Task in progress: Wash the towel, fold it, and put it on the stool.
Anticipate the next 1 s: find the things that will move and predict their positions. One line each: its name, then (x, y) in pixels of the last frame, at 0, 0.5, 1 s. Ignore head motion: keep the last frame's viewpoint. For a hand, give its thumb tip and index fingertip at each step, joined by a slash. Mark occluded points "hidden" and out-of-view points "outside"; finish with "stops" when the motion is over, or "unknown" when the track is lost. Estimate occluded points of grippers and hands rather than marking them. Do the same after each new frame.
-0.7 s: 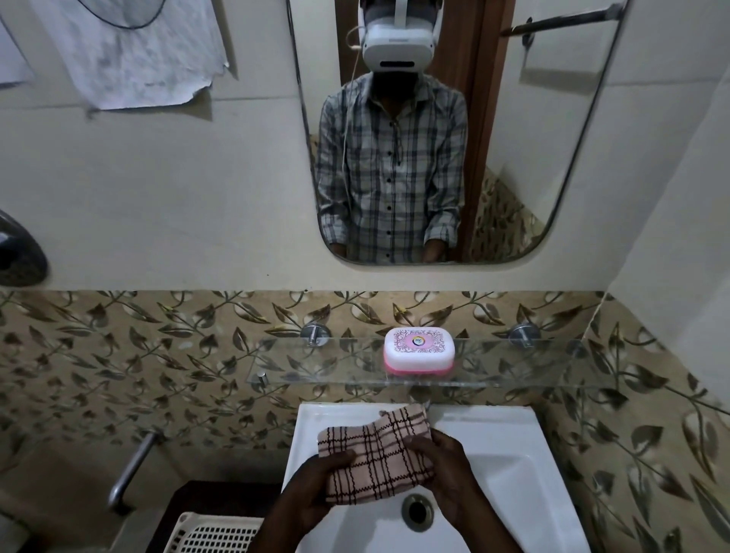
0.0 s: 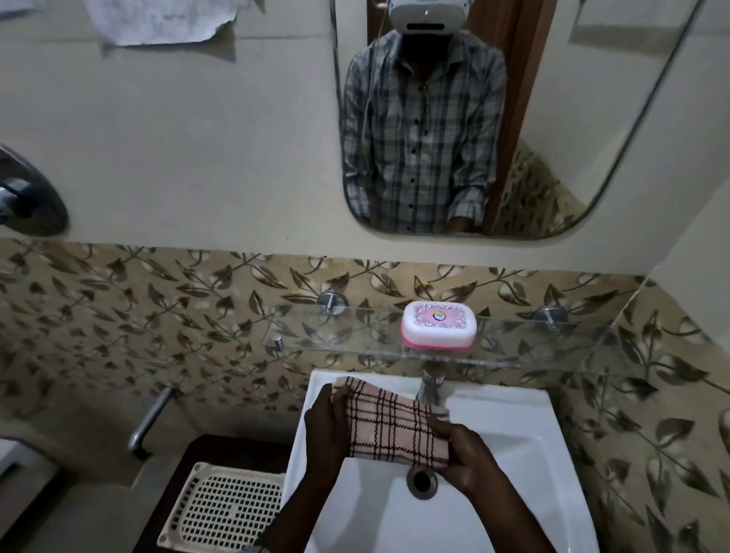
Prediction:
pink plaid towel: (391, 424) (386, 434) (375, 438)
left hand: (336, 387)/(346, 403) (330, 399)/(333, 419) (316, 408)/(324, 419)
right hand: (430, 427)/(419, 421) (426, 438)/(420, 432) (404, 443)/(399, 432)

